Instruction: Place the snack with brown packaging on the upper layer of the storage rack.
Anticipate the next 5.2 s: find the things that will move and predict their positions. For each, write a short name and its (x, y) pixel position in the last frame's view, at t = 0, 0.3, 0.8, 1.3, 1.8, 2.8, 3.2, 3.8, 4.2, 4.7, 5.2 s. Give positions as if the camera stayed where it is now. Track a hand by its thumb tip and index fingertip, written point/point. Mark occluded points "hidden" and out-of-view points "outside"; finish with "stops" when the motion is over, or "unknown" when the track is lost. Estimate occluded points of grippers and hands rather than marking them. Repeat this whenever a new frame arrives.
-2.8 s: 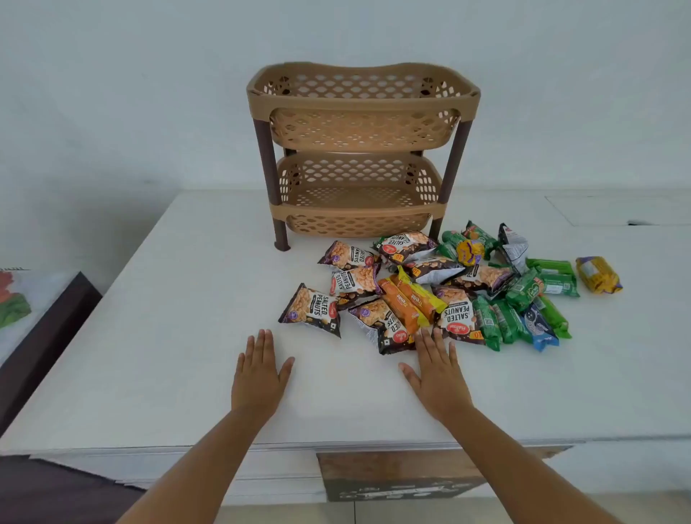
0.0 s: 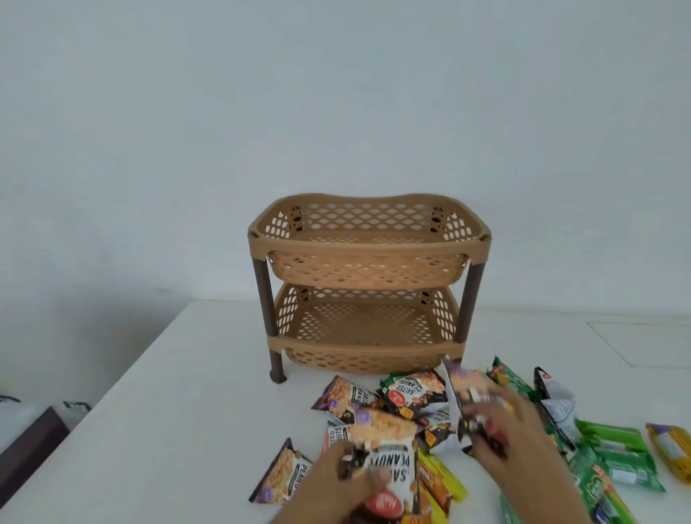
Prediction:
brown salted peanuts packet: (382, 462) (338, 272) (309, 211) (315, 263) (315, 252) (314, 231) stops
brown salted peanuts packet: (475, 405) (415, 226) (335, 203) (344, 258) (355, 234) stops
orange and yellow biscuit pack: (424, 506) (424, 506) (424, 506) (424, 506) (424, 506) (398, 480) (398, 488) (407, 498) (421, 377) (398, 211) (384, 235)
orange and yellow biscuit pack: (441, 478) (441, 478) (441, 478) (441, 478) (441, 478) (422, 467) (421, 478) (441, 499) (462, 381) (433, 201) (405, 227)
left hand: (401, 460)/(380, 437) (342, 265)/(334, 262) (316, 206)/(309, 207) (313, 234)/(299, 235) (353, 208)/(344, 198) (416, 493)/(396, 495) (419, 514)/(396, 498) (419, 518)/(397, 511) (435, 422)/(407, 390) (398, 223)/(398, 222) (378, 240)/(377, 245)
right hand: (464, 444)/(456, 421) (406, 253)/(398, 233) (340, 216)/(333, 201) (349, 263)/(335, 233) (360, 210)/(347, 183) (422, 500)/(419, 487) (425, 509)/(423, 500) outside/(449, 519) (459, 415)/(473, 410) (431, 211)/(433, 205) (410, 227)/(413, 228)

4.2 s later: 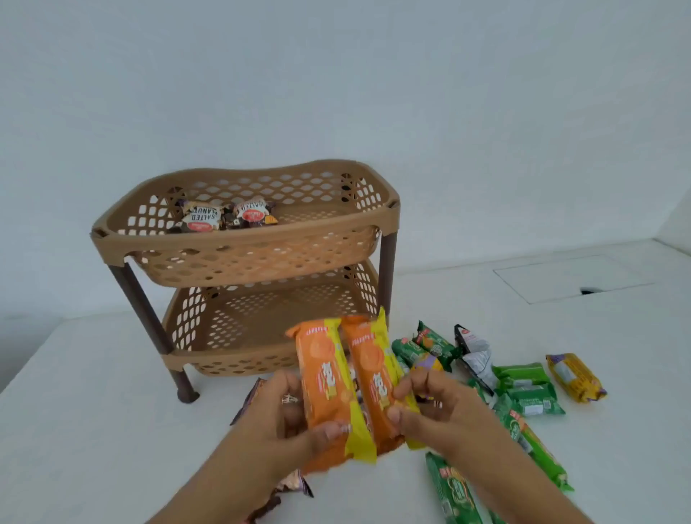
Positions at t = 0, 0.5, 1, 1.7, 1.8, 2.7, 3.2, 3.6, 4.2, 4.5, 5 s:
orange and yellow biscuit pack: (329, 391) (290, 184) (288, 214) (281, 212) stops
orange and yellow biscuit pack: (380, 378) (330, 167) (311, 202) (314, 209) stops
yellow and purple biscuit pack: (575, 377) (575, 377) (575, 377) (575, 377) (575, 377) (559, 368) (498, 314) (413, 256) (314, 152) (330, 190) (335, 205)
brown salted peanuts packet: (289, 483) (289, 483) (289, 483) (289, 483) (289, 483) (289, 483) (299, 457) (271, 366) (213, 180) (202, 221) (189, 261)
left hand: (350, 445)/(320, 401) (296, 196)/(296, 196) (283, 217)/(283, 223) (303, 167)/(295, 138) (334, 194)/(331, 167) (257, 445)/(234, 422) (317, 469)/(278, 430) unknown
right hand: (379, 421)/(394, 411) (331, 178)/(332, 172) (317, 199)/(321, 200) (415, 160)/(401, 152) (464, 199)/(454, 189) (556, 388)/(557, 359) (491, 331)/(499, 300) (406, 288)/(412, 240) (314, 173)/(316, 139) (321, 192)/(335, 170) (313, 193)/(330, 185)

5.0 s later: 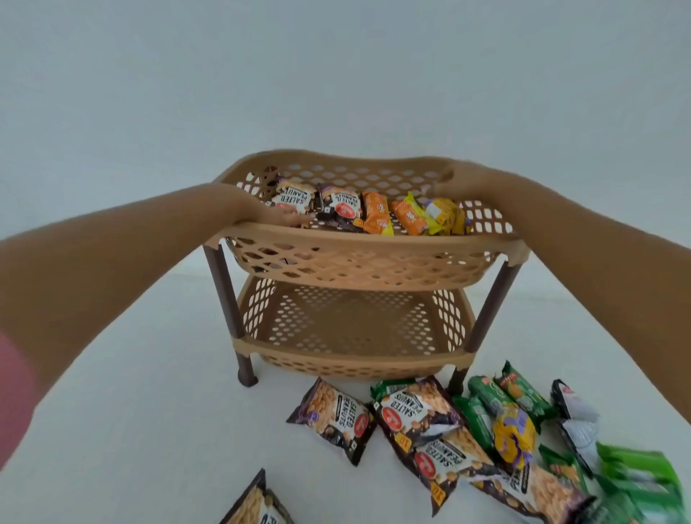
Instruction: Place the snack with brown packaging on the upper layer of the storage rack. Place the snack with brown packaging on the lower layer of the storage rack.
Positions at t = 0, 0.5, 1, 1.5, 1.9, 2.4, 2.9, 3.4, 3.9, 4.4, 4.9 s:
brown salted peanuts packet: (257, 505) (257, 505) outside outside (298, 442) (313, 299) (312, 323) (307, 314) (303, 300) stops
brown salted peanuts packet: (416, 411) (416, 411) (407, 412) (411, 418) (397, 413) (372, 303) (356, 331) (343, 318) (327, 299) (337, 297) (337, 297)
brown salted peanuts packet: (334, 417) (334, 417) (334, 417) (334, 417) (334, 417) (334, 417) (334, 417) (334, 417) (334, 417) (347, 421) (349, 432)
left hand: (307, 226)/(309, 211) (270, 352)/(274, 306) outside/(271, 453) outside/(283, 477) (291, 475)/(266, 446) (314, 316)/(284, 311) (318, 327)/(291, 314) (311, 313)/(285, 306) (306, 291)/(294, 280) (340, 425)/(334, 400) (342, 471)/(336, 412)
right hand: (420, 194)/(438, 186) (411, 359)/(413, 325) (378, 441)/(394, 393) (408, 434)/(413, 389) (383, 417)/(385, 372) (365, 316)/(379, 286) (360, 347)/(356, 318) (358, 327)/(339, 301) (331, 323)/(333, 283) (407, 416)/(407, 389) (428, 495)/(423, 447)

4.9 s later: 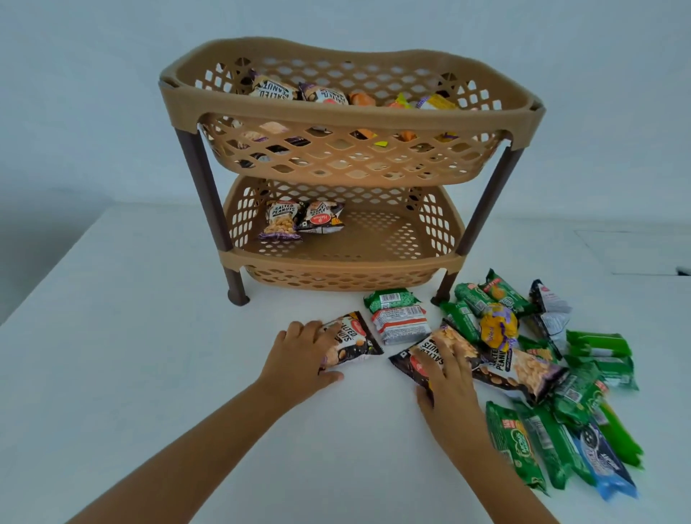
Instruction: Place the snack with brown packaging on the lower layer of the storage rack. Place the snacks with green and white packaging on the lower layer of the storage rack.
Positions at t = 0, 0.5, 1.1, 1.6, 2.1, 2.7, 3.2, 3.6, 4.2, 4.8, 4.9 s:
brown salted peanuts packet: (345, 339) (338, 361) (336, 313) (309, 219) (295, 250) (300, 246) (282, 242) stops
brown salted peanuts packet: (434, 357) (436, 371) (434, 323) (379, 215) (356, 217) (367, 219) stops
green biscuit pack: (516, 445) (516, 445) (516, 445) (516, 445) (516, 445) (516, 445) (516, 445) (516, 445) (506, 439) (431, 376) (406, 334)
brown salted peanuts packet: (521, 372) (521, 372) (521, 372) (521, 372) (521, 372) (521, 372) (521, 372) (521, 372) (516, 372) (550, 366) (524, 329)
left hand: (342, 370)/(332, 322) (329, 378)/(310, 340) (327, 324)/(304, 304) (304, 218)/(281, 203) (299, 260)/(276, 246) (321, 233)/(289, 205) (417, 393)/(406, 366) (538, 503)/(512, 406) (522, 477)/(498, 396) (449, 410)/(420, 340) (426, 371)/(397, 305)
right hand: (421, 383)/(416, 345) (439, 401)/(418, 372) (429, 332)/(431, 300) (387, 207)/(386, 189) (362, 228)/(356, 211) (396, 226)/(390, 214) (582, 388)/(578, 372) (576, 415)/(579, 374) (519, 407)/(521, 350) (538, 373)/(534, 341) (520, 336)/(520, 306)

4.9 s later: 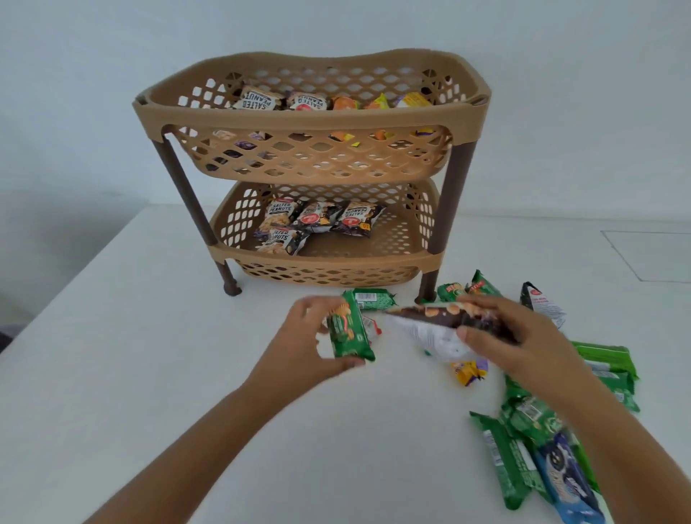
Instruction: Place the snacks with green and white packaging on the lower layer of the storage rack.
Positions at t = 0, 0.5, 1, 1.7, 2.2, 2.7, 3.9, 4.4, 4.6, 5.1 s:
green biscuit pack: (348, 327) (320, 231) (312, 251) (301, 243) stops
brown salted peanuts packet: (448, 327) (384, 217) (392, 213) (397, 216) stops
green biscuit pack: (507, 460) (507, 460) (507, 460) (507, 460) (507, 460) (507, 460) (408, 393) (309, 231) (324, 216) (328, 253)
brown peanuts packet with white back: (542, 306) (542, 306) (542, 306) (542, 306) (542, 306) (544, 319) (505, 330) (379, 224) (364, 217) (353, 246)
left hand: (364, 365)/(346, 299) (331, 250)/(321, 216) (308, 269)/(315, 235) (345, 292)/(341, 246) (405, 417)/(403, 370) (494, 433)/(460, 361) (416, 427)/(384, 356) (329, 260)/(295, 209) (339, 237)/(313, 199) (313, 267)/(318, 234)
right hand: (449, 334)/(449, 304) (370, 212)/(389, 196) (374, 226)/(395, 207) (380, 321)/(395, 278) (524, 407)/(545, 366) (539, 323)/(552, 301) (495, 326)/(504, 285) (372, 221)/(380, 190) (362, 208)/(378, 182) (351, 239)/(356, 229)

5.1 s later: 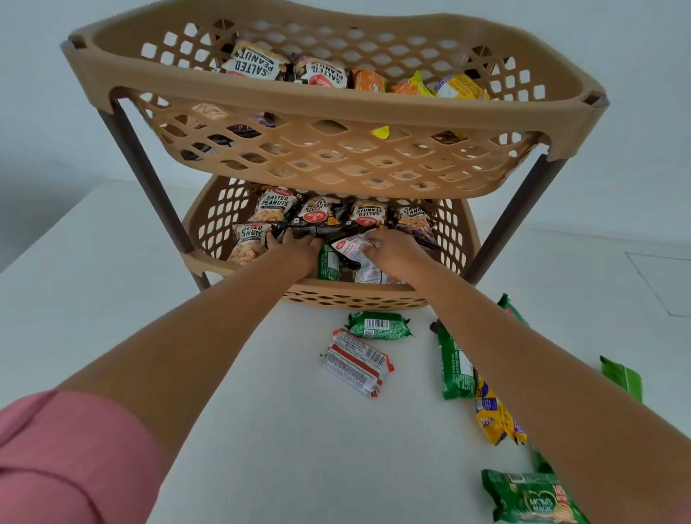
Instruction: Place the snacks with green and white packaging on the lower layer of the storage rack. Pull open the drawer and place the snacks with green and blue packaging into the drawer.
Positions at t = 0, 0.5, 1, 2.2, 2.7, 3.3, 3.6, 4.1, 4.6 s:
white and red snack pack: (356, 362) (356, 362) (364, 364) (390, 246) (394, 260) (388, 269) stops
green biscuit pack: (456, 365) (456, 365) (450, 347) (432, 221) (450, 234) (442, 246) (439, 251) (432, 261) (432, 261)
left hand: (310, 276)/(317, 236) (338, 259)/(341, 240) (386, 395)/(357, 337) (391, 278)/(387, 219) (398, 286)/(398, 241) (355, 277)/(392, 242) (381, 264)/(397, 217) (325, 490)/(318, 455) outside
right hand: (362, 251)/(367, 236) (385, 278)/(387, 242) (427, 379)/(431, 337) (415, 254)/(412, 219) (418, 256)/(422, 243) (418, 257)/(424, 243) (406, 257)/(399, 236) outside/(335, 484) (334, 518)/(333, 460)

